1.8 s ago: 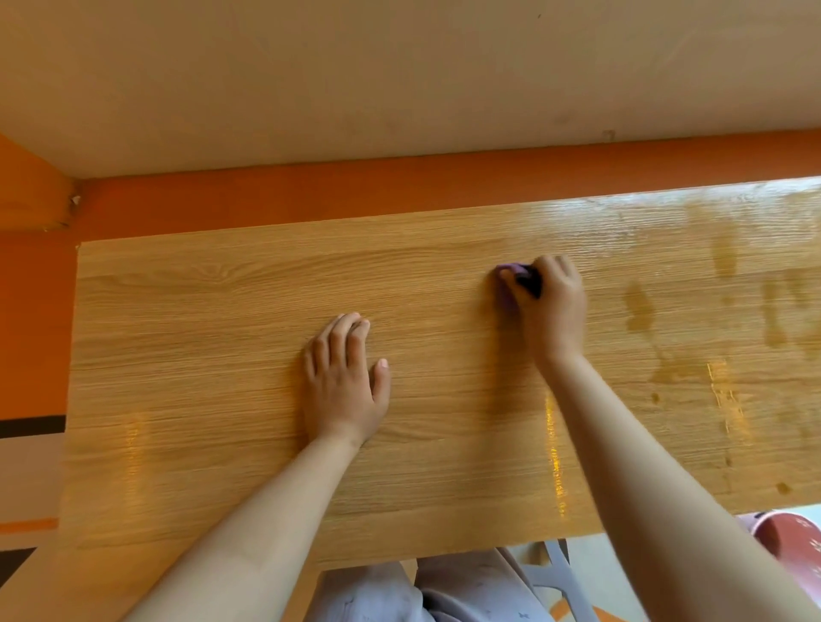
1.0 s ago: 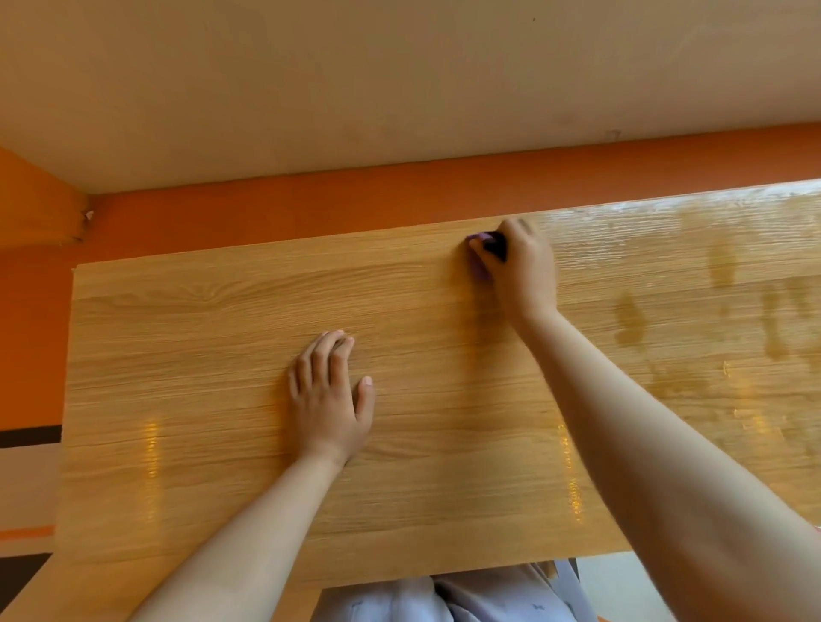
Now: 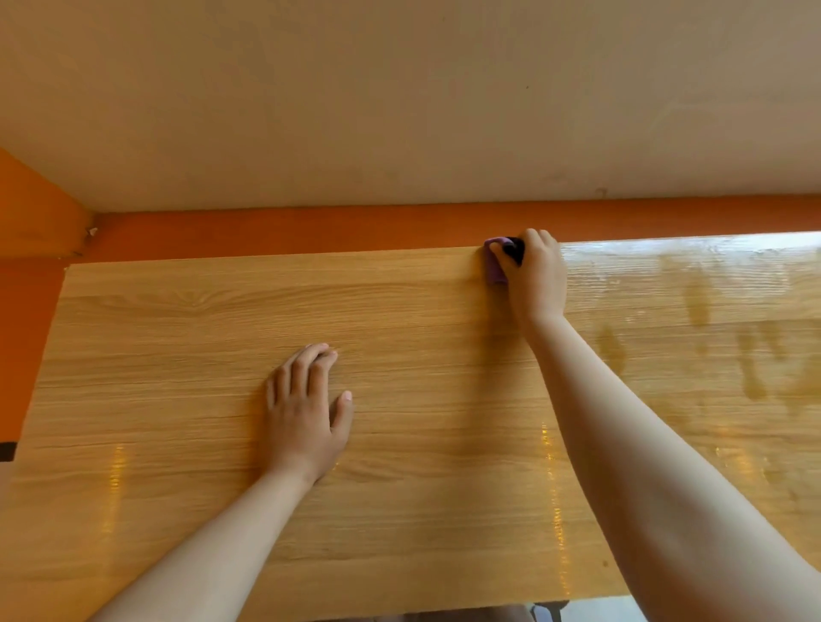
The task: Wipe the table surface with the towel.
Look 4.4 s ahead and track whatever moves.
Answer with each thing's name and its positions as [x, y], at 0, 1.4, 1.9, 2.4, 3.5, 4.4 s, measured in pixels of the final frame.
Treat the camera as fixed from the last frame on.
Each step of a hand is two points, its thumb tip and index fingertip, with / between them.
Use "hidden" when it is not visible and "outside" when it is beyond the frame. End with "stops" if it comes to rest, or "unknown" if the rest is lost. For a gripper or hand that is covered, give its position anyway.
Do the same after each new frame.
purple and black towel: [502, 255] [603, 305] [563, 351] [709, 348] [610, 461] [621, 500]
left hand: [345, 392]/[331, 360] [495, 451]/[468, 416] stops
right hand: [500, 242]/[516, 252] [602, 305]/[607, 297] [559, 352]/[568, 349] [709, 346]/[719, 351] [604, 457]/[608, 454] [616, 494]/[624, 499]

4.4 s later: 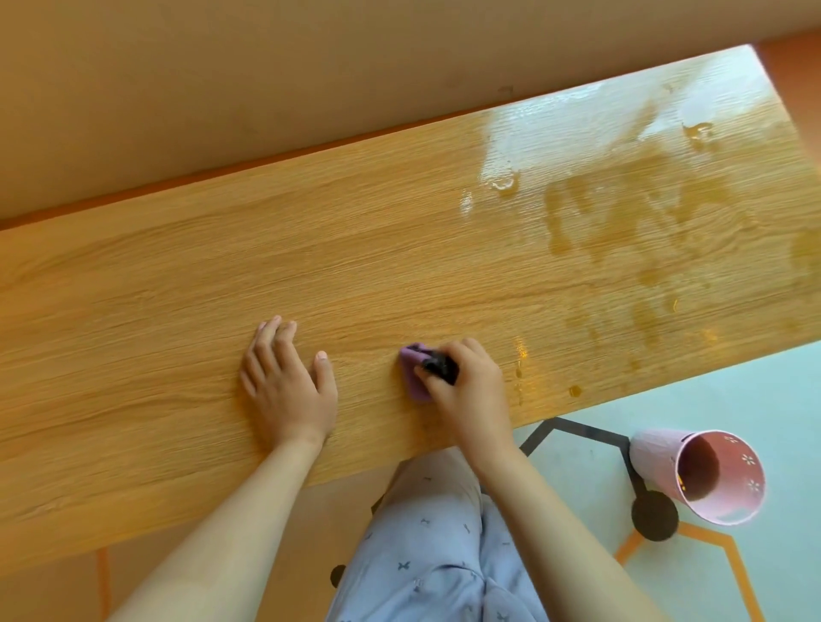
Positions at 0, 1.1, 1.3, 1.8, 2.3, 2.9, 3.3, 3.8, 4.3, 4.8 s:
purple and black towel: [425, 368] [561, 401] [452, 424] [569, 392] [520, 408] [621, 354] [576, 368] [514, 166] [534, 284] [497, 123]
left hand: [318, 354]/[290, 329] [316, 355]/[289, 328] [317, 355]/[290, 329] [320, 354]/[293, 327] [318, 355]/[291, 328] [437, 310]/[423, 273] [460, 300]/[449, 269] stops
right hand: [418, 364]/[429, 367] [557, 401]/[560, 390] [444, 426]/[451, 420] [569, 395]/[576, 392] [512, 405]/[518, 398] [619, 355]/[621, 341] [574, 370]/[564, 356] [513, 166]/[508, 153] [541, 286]/[516, 279] [499, 121]/[495, 109]

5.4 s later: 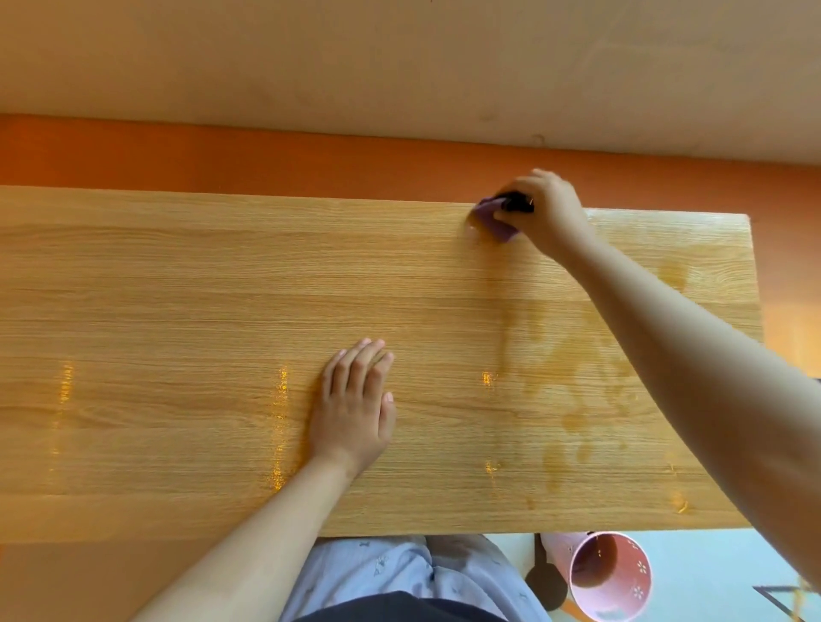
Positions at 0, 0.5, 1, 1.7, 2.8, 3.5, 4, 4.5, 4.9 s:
purple and black towel: [499, 213] [513, 350] [509, 242] [508, 522] [575, 526] [504, 499] [542, 468] [661, 448] [495, 414]
right hand: [502, 211]/[501, 193] [515, 356]/[508, 338] [511, 238]/[507, 225] [508, 521]/[489, 505] [580, 528]/[577, 507] [504, 500]/[504, 484] [543, 473]/[543, 456] [663, 444]/[668, 441] [494, 413]/[495, 399]

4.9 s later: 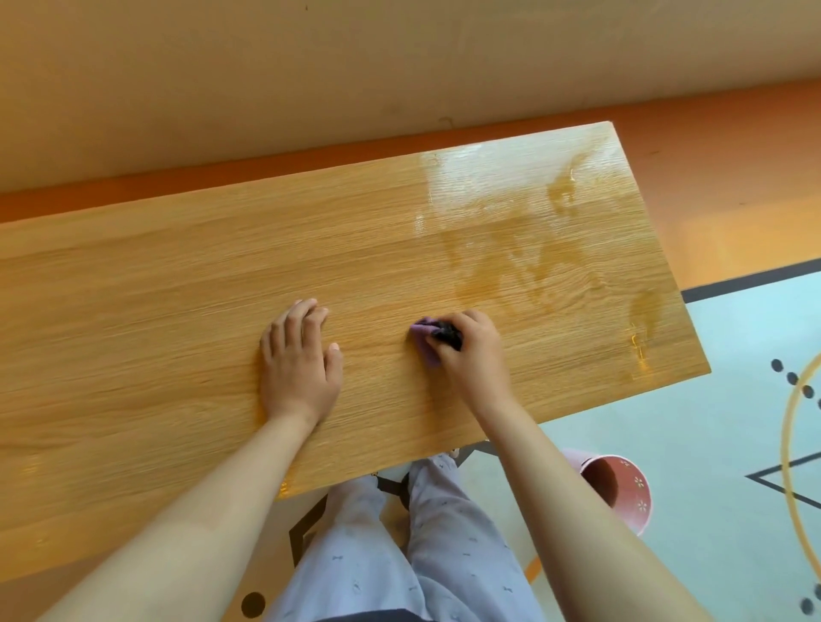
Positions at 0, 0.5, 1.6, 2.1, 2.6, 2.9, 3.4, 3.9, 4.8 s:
purple and black towel: [434, 339] [544, 304] [434, 279] [540, 237] [476, 216] [546, 203] [454, 177] [448, 176] [533, 144]
left hand: [332, 346]/[321, 318] [332, 346]/[321, 318] [332, 346]/[320, 317] [331, 345]/[319, 317] [331, 346]/[319, 316] [331, 346]/[320, 316] [331, 345]/[320, 313] [331, 345]/[319, 312] [466, 271]/[446, 232]
right hand: [432, 338]/[430, 325] [546, 306]/[549, 298] [431, 277]/[433, 267] [540, 237]/[544, 229] [478, 212]/[479, 209] [548, 200]/[553, 197] [454, 175]/[457, 175] [448, 173]/[451, 173] [536, 138]/[537, 137]

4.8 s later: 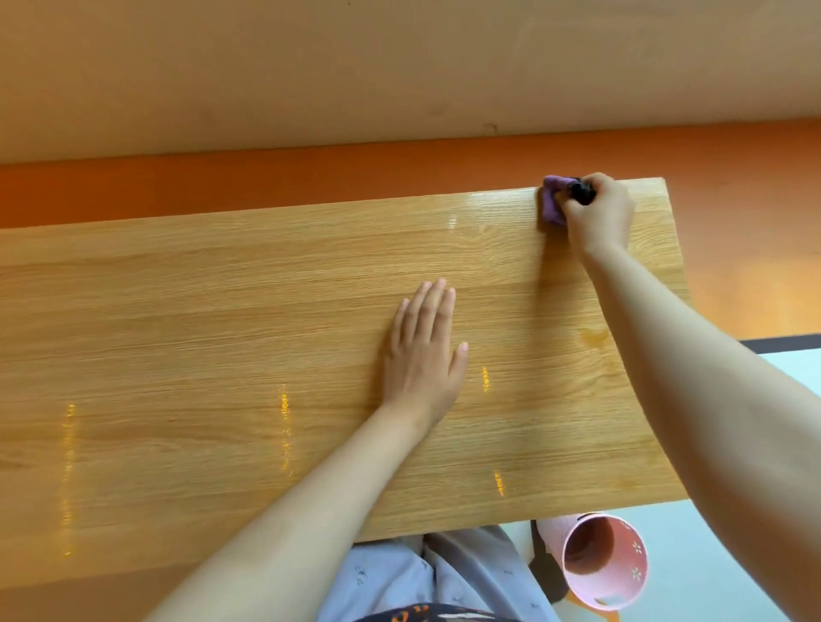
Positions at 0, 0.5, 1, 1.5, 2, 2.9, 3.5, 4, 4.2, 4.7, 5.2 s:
purple and black towel: [563, 197] [501, 221] [653, 190] [588, 240] [583, 258] [609, 424] [613, 490] [735, 476] [609, 472] [717, 419] [644, 399]
left hand: [461, 342]/[446, 292] [471, 331]/[455, 287] stops
right hand: [567, 192]/[570, 190] [504, 219]/[509, 214] [658, 188]/[661, 183] [590, 244]/[579, 230] [582, 260]/[574, 246] [615, 431]/[598, 406] [614, 493]/[606, 469] [739, 482]/[738, 463] [612, 481]/[612, 454] [725, 428]/[721, 404] [647, 399]/[644, 381]

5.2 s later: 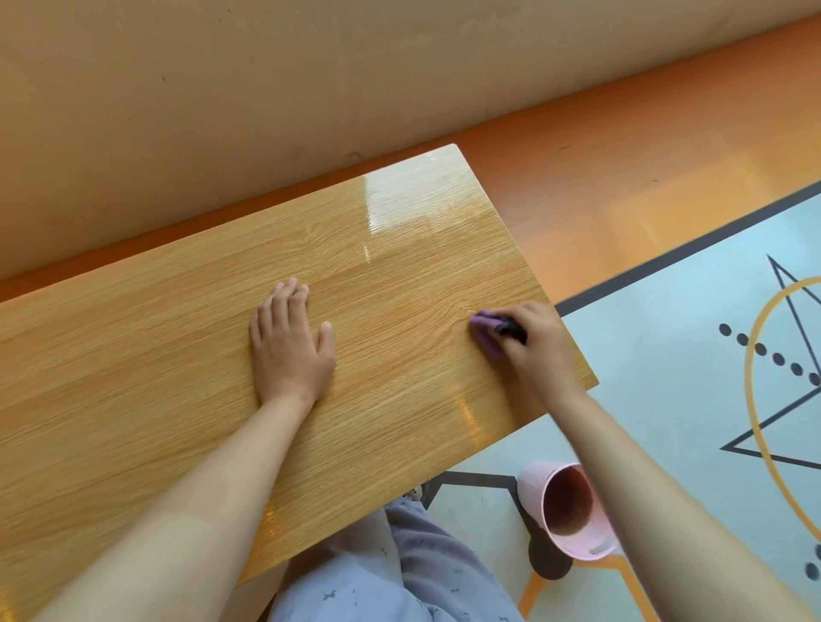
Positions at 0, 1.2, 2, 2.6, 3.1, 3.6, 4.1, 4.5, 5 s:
purple and black towel: [494, 331] [483, 287] [461, 234] [500, 195] [355, 191] [463, 164] [417, 259] [323, 369] [206, 536]
left hand: [324, 323]/[302, 291] [323, 323]/[303, 290] [323, 321]/[302, 290] [324, 322]/[304, 293] [325, 322]/[303, 290] [323, 323]/[303, 293] [321, 328]/[303, 293] [176, 506]/[159, 460] [73, 621]/[60, 573]
right hand: [495, 330]/[488, 316] [487, 290]/[481, 272] [464, 234]/[460, 221] [503, 190]/[504, 186] [356, 188]/[354, 182] [464, 158]/[466, 153] [418, 255]/[419, 245] [323, 372]/[324, 358] [199, 540]/[207, 517]

